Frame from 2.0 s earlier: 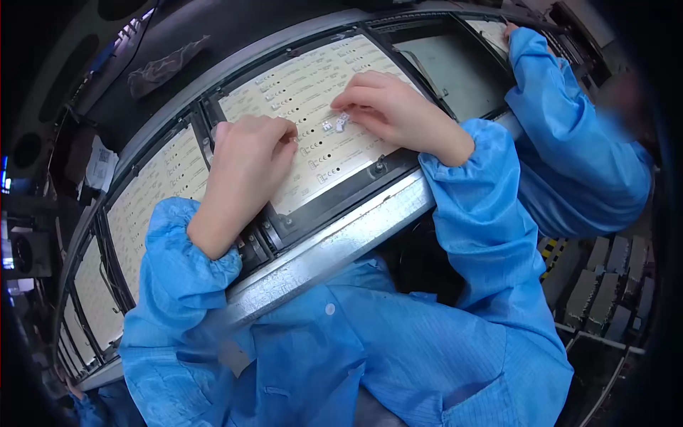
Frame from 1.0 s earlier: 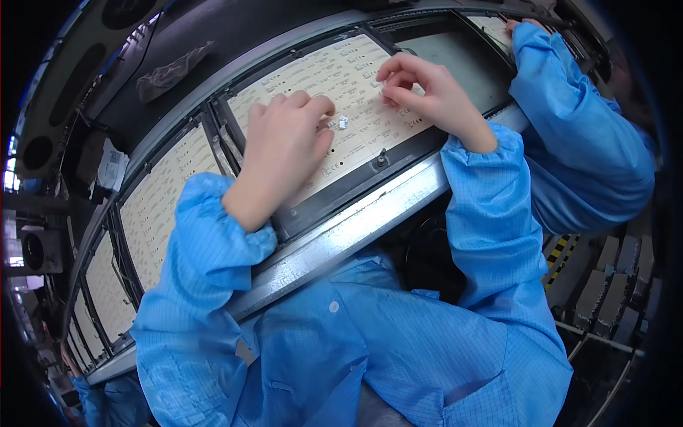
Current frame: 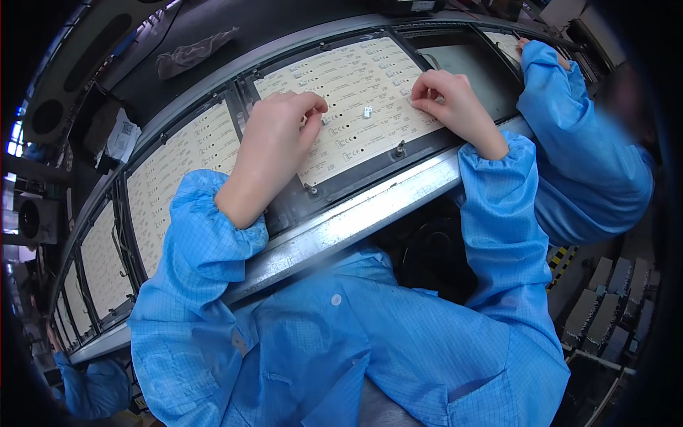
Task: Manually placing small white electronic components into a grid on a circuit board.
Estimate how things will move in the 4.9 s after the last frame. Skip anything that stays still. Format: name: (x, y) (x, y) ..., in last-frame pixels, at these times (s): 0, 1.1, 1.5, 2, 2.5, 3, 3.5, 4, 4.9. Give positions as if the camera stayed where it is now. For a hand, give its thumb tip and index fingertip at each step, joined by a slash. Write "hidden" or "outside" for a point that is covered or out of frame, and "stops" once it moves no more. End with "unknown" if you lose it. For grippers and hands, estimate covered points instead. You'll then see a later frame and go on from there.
small white component: (368, 110) (405, 98) (431, 93) (427, 119) (424, 119) (428, 120) (426, 117) (428, 120) hidden
small white component: (366, 115) (366, 115) (366, 115) (366, 117) (331, 139) (337, 156) (337, 155) (342, 152) hidden
left hand: (318, 118)/(318, 106) (328, 139)/(329, 137) (332, 136)/(335, 128) (361, 118)/(360, 112) (328, 142)/(330, 137) (336, 161)/(331, 153) (332, 158)/(333, 149) (334, 156)/(339, 150) (136, 167)/(138, 162)
right hand: (414, 102)/(415, 99) (408, 102)/(397, 95) (434, 94)/(429, 88) (433, 118)/(428, 114) (431, 120)/(424, 117) (433, 125)/(424, 116) (437, 118)/(432, 113) (438, 121)/(434, 114) (192, 104)/(174, 110)

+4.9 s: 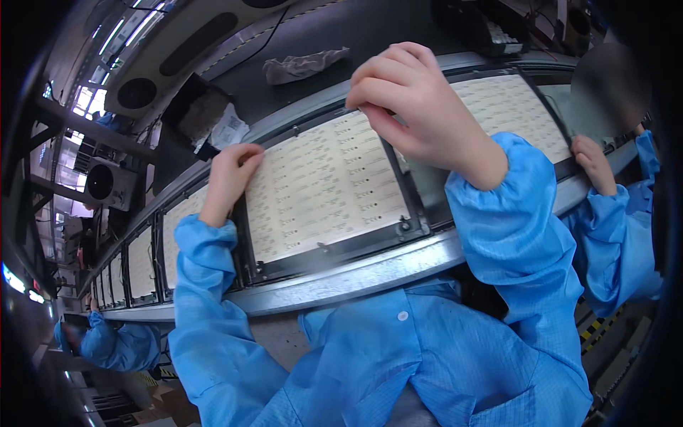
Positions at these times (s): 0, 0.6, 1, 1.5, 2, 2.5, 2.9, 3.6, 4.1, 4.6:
left hand: (258, 157)/(258, 153) (268, 159)/(269, 155) (264, 159)/(266, 155) (267, 159)/(269, 155) (271, 161)/(274, 157) (203, 113)/(202, 105) (217, 122)/(217, 121) (207, 115)/(202, 121) (337, 157)/(327, 162) (303, 152)/(317, 146)
right hand: (373, 106)/(361, 106) (379, 118)/(371, 120) (376, 121)/(368, 123) (377, 118)/(369, 122) (372, 122)/(364, 126) (370, 126)/(361, 127) (365, 137)/(358, 136) (363, 138)/(356, 138) (362, 146)/(356, 146) (339, 146)/(337, 145)

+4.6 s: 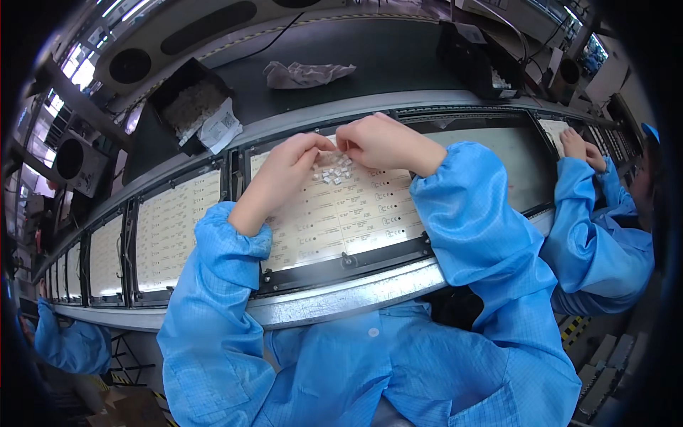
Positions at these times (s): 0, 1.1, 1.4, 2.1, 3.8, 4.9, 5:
left hand: (321, 150)/(333, 146) (274, 163)/(277, 160) (272, 161)/(276, 158) (279, 157)/(282, 149) (307, 178)/(304, 172) (291, 170)/(292, 167) (290, 171)/(291, 169)
right hand: (352, 150)/(347, 149) (370, 130)/(368, 126) (369, 129)/(366, 124) (372, 134)/(364, 126) (367, 140)/(363, 136) (340, 164)/(340, 162) (342, 162)/(342, 159)

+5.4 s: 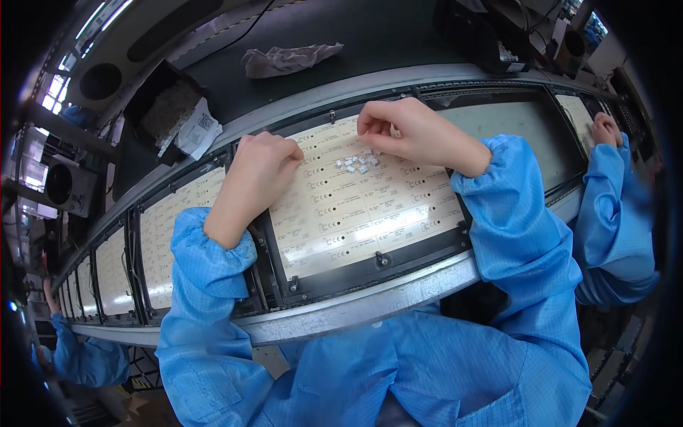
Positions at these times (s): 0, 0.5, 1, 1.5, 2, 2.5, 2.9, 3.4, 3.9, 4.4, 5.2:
small white component: (365, 135) (391, 133) (391, 130) (393, 132) hidden hidden hidden hidden hidden hidden hidden
small white component: hidden hidden hidden hidden (382, 148) (396, 139) (407, 132) (408, 141) hidden hidden hidden
small white component: hidden hidden hidden hidden hidden hidden (361, 150) (340, 142) (319, 174) (316, 170) (311, 161)
small white component: hidden hidden hidden hidden hidden hidden hidden hidden (373, 146) (398, 129) (412, 145)
left hand: (295, 162)/(296, 160) (312, 163)/(312, 153) (325, 148)/(321, 144) (306, 149)/(305, 150) (311, 166)/(310, 163) (315, 168)/(316, 167) (354, 152)/(356, 148) (346, 153)/(342, 148) (315, 178)/(316, 169) (311, 175)/(315, 169) (309, 165)/(310, 157)
right hand: (365, 141)/(364, 134) (389, 142)/(388, 134) (394, 130)/(392, 124) (396, 132)/(395, 128) (389, 152)/(389, 145) (416, 194)/(411, 180) (410, 132)/(403, 126) (412, 141)/(406, 135) (384, 144)/(375, 137) (404, 130)/(399, 128) (413, 144)/(411, 140)

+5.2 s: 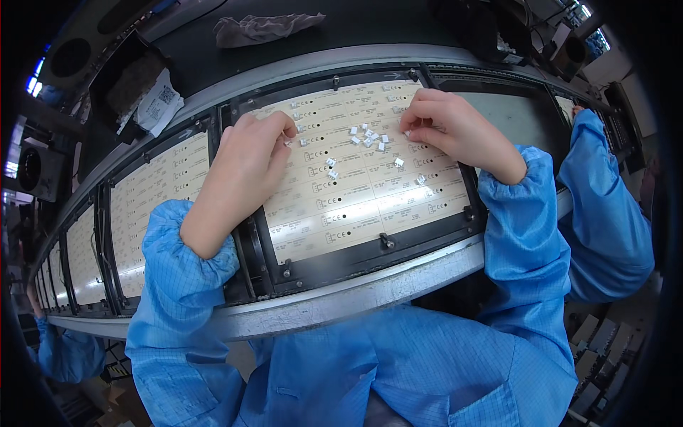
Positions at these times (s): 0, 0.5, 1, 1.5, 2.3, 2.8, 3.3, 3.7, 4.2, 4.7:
small white component: (288, 143) (290, 137) (282, 130) (301, 134) hidden hidden hidden hidden hidden hidden
small white component: hidden hidden hidden (389, 129) (405, 114) (432, 129) (420, 134) hidden hidden hidden
small white component: (331, 162) (331, 162) (331, 162) (331, 162) (331, 162) (341, 155) (341, 154) (319, 148) (322, 157) hidden
small white component: (399, 162) (399, 162) (399, 162) (399, 162) (399, 162) (399, 162) (399, 162) (399, 162) (416, 125) (425, 137)
small white component: (333, 173) (333, 173) (333, 173) (333, 173) (333, 173) (333, 173) (333, 173) (333, 173) (333, 173) (351, 163)
left hand: (285, 148)/(287, 139) (287, 143)/(289, 134) (282, 135)/(281, 134) (295, 144)/(297, 135) (309, 149)/(310, 146) (336, 155)/(341, 146) (340, 155)/(341, 147) (313, 152)/(316, 141) (316, 160)/(320, 156) (356, 163)/(355, 154)
right hand: (409, 133)/(407, 128) (410, 131)/(407, 125) (413, 126)/(409, 122) (397, 136)/(391, 129) (409, 121)/(405, 113) (437, 133)/(429, 126) (424, 136)/(415, 131) (417, 134)/(412, 125) (419, 131)/(419, 123) (429, 140)/(425, 133)

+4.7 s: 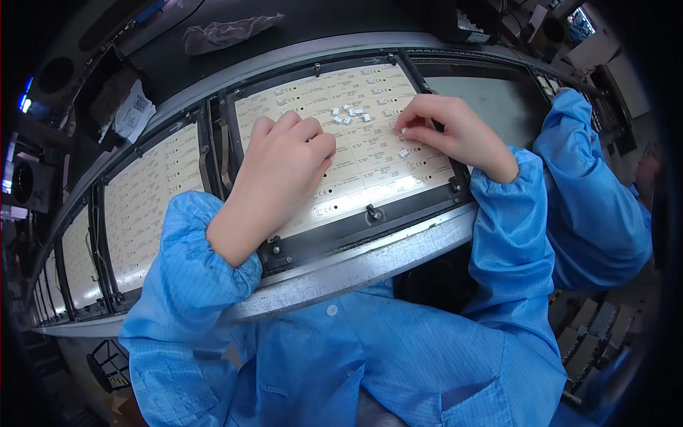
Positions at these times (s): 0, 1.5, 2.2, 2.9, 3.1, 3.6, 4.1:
small white component: (403, 131) (395, 117) hidden hidden hidden hidden hidden
small white component: (330, 159) (304, 145) hidden hidden hidden hidden hidden
handful of small white components: hidden hidden hidden hidden (99, 98) (81, 93) (138, 170)
left hand: (326, 162)/(325, 153) (298, 149)/(299, 145) (110, 173)/(112, 164) (121, 150)/(124, 146) (123, 152)/(126, 149) (122, 152)/(124, 148) (110, 149)/(109, 145)
right hand: (407, 135)/(403, 128) (402, 122)/(404, 116) (143, 119)/(138, 114) (102, 106)/(107, 96) (99, 105)/(106, 96) (80, 99)/(89, 88) (142, 177)/(153, 161)

